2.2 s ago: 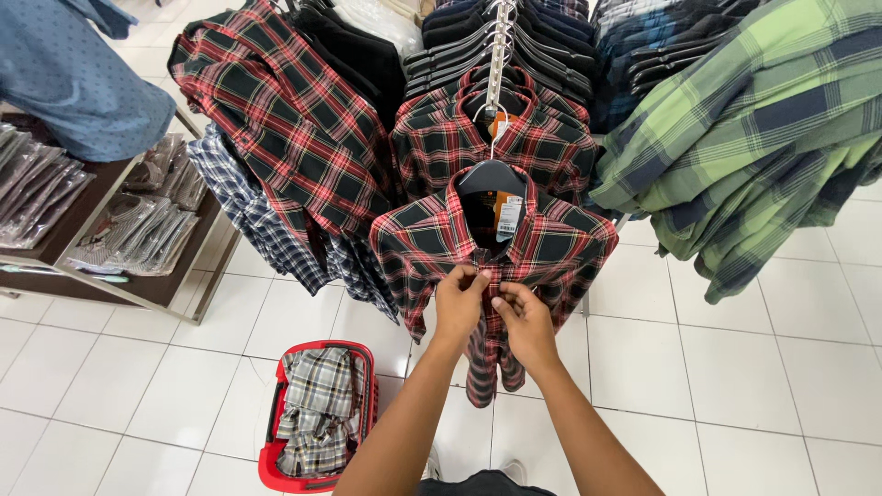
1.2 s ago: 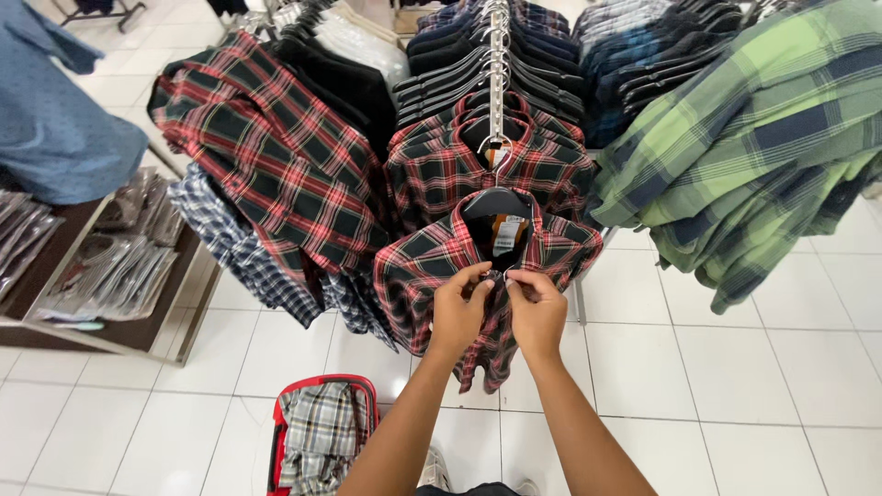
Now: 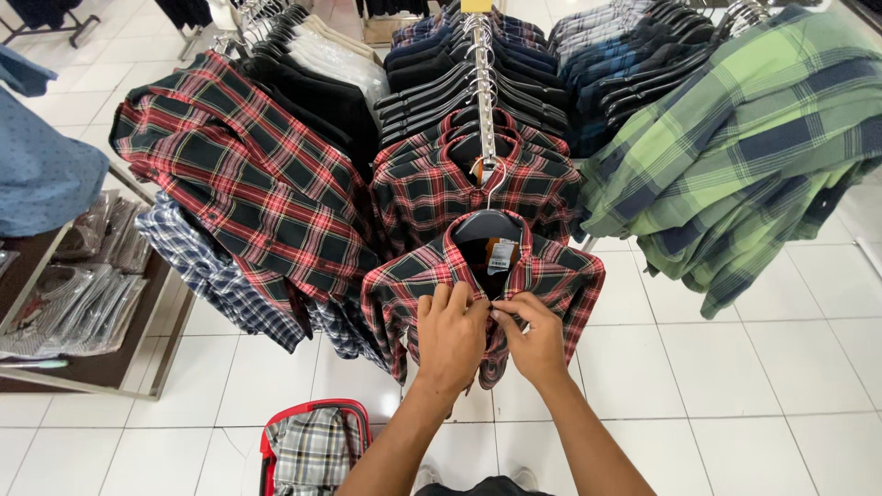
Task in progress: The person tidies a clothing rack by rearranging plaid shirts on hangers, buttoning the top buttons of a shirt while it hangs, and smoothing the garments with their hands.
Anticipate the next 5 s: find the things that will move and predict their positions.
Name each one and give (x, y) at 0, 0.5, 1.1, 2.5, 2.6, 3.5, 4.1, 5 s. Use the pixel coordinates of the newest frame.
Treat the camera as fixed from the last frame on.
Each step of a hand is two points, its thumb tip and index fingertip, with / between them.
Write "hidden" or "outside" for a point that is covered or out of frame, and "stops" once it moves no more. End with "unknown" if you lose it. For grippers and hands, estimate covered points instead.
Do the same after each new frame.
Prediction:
red and black plaid shirt on hanger: (485, 296) (500, 293) (505, 299) (507, 288) (507, 287) (498, 283) (484, 278) (482, 263)
left hand: (485, 305)/(482, 312) (493, 304)/(495, 305) (503, 312)/(503, 305) (515, 305)/(515, 293) (511, 304)/(512, 292) (494, 296)/(493, 292) (416, 251)/(404, 220) (394, 240)/(399, 231)
right hand: (494, 310)/(491, 303) (532, 320)/(550, 314) (510, 315)/(530, 327) (518, 298)/(536, 300) (517, 299)/(533, 299) (506, 294)/(521, 289) (554, 259)/(570, 237) (562, 235)/(575, 216)

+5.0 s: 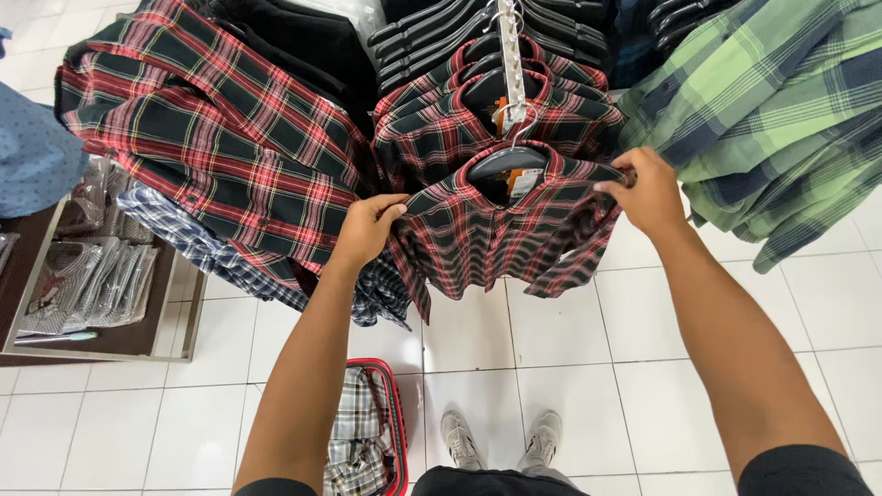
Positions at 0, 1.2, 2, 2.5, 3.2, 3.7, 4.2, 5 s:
left hand: (406, 208)/(410, 196) (373, 230)/(371, 213) (392, 234)/(376, 215) (402, 263)/(395, 265) (399, 280)/(391, 285) (447, 308)/(440, 306) (427, 255)/(386, 246) (402, 265)/(435, 276)
right hand: (600, 189)/(616, 166) (636, 191)/(637, 179) (630, 187)/(635, 180) (587, 209)/(591, 209) (627, 241)/(637, 242) (557, 291)/(547, 291) (553, 225)/(565, 220) (535, 248)/(546, 224)

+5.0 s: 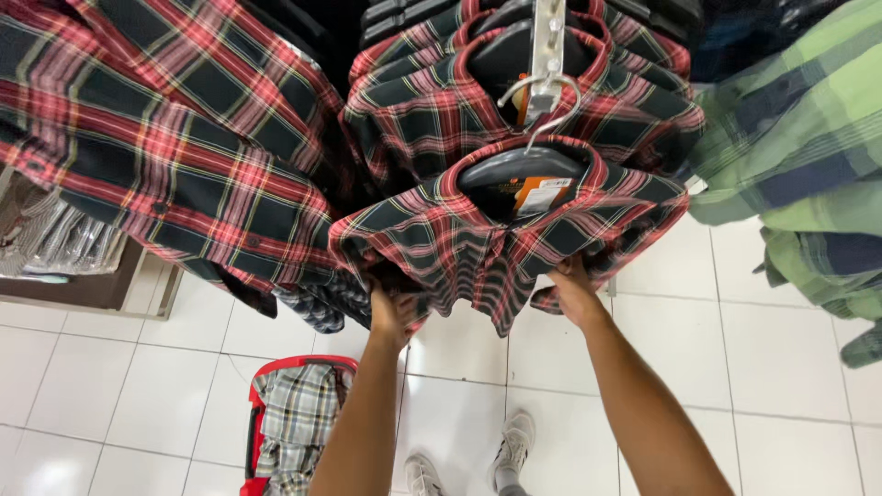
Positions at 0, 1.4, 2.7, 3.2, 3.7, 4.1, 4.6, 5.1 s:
red and black plaid shirt on hanger: (496, 245) (495, 271) (494, 372) (495, 379) (486, 381) (441, 377) (435, 371) (439, 378)
left hand: (371, 274)/(414, 288) (385, 311)/(386, 303) (308, 442)/(304, 459) outside/(383, 481) outside/(419, 471) outside/(384, 494) outside outside
right hand: (544, 274)/(564, 245) (587, 347)/(595, 336) (677, 460)/(672, 458) (664, 492)/(655, 470) outside/(593, 477) (476, 483)/(488, 460) (479, 470)/(472, 465) (470, 481)/(471, 468)

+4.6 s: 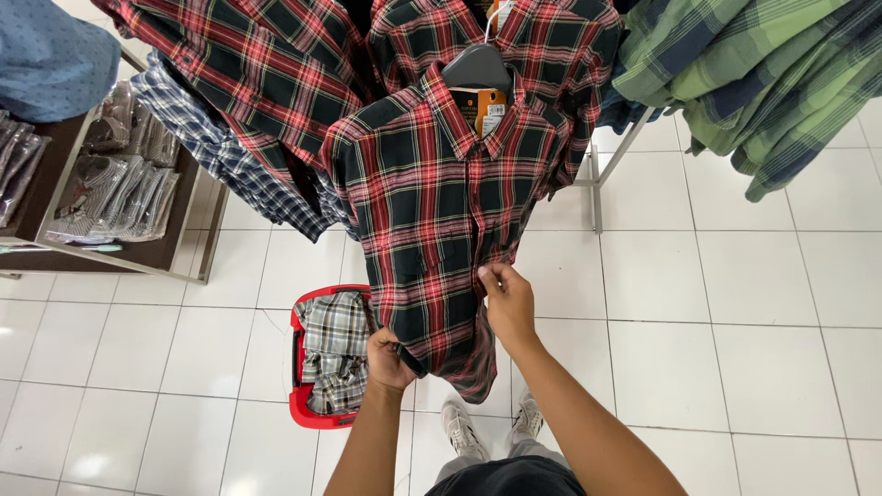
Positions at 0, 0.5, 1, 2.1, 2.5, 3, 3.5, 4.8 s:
red and black plaid shirt on hanger: (448, 220) (450, 218) (449, 221) (450, 221) (449, 219) (451, 220) (448, 215) (487, 213)
left hand: (399, 337)/(406, 326) (397, 337)/(406, 326) (393, 339)/(402, 329) (394, 339)/(407, 324) (395, 339)/(408, 323) (395, 334)/(409, 315) (370, 322)/(378, 313) (409, 345)/(406, 329)
right hand: (484, 270)/(479, 272) (478, 271)/(478, 269) (476, 271)/(472, 271) (479, 272)/(487, 253) (544, 260)/(536, 263) (533, 260)/(535, 264) (499, 258)/(504, 251) (575, 320)/(573, 319)

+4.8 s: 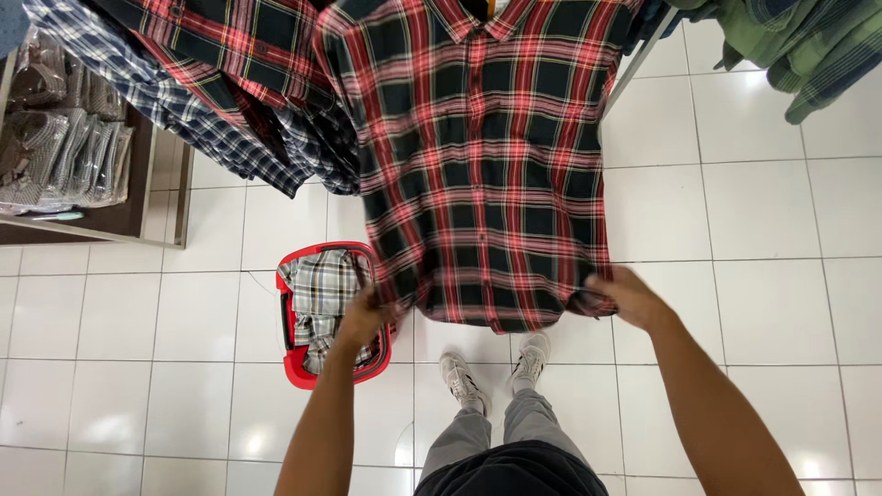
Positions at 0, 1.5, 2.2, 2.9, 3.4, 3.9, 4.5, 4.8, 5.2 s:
red and black plaid shirt on hanger: (480, 158) (487, 57) (487, 68) (484, 77) (483, 85) (490, 84) stops
left hand: (400, 311)/(396, 294) (405, 379)/(395, 350) (447, 27)/outside outside outside outside outside outside outside
right hand: (583, 275)/(579, 274) (572, 374)/(570, 381) (545, 16)/outside outside outside outside outside outside outside

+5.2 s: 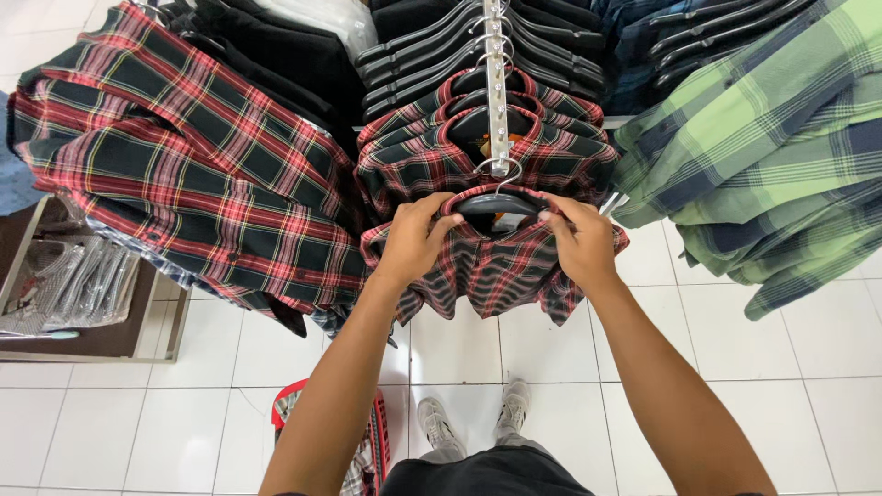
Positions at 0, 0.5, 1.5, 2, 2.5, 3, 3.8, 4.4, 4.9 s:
red and black plaid shirt on hanger: (493, 262) (491, 262) (494, 262) (489, 274) (495, 264) (486, 225) (478, 221) (477, 213) (483, 215)
left hand: (461, 217)/(458, 199) (431, 229)/(428, 209) (407, 262)/(367, 210) (430, 236)/(428, 223) (430, 192)/(427, 180) (436, 165)/(428, 150) (444, 140)/(429, 101) (446, 134)/(432, 98) (506, 40)/(455, 5)
right hand: (545, 213)/(543, 194) (565, 272)/(633, 230) (597, 259)/(649, 208) (533, 233)/(536, 204) (536, 185)/(541, 157) (532, 170)/(543, 139) (522, 159)/(536, 106) (549, 108)/(551, 101) (499, 30)/(503, 21)

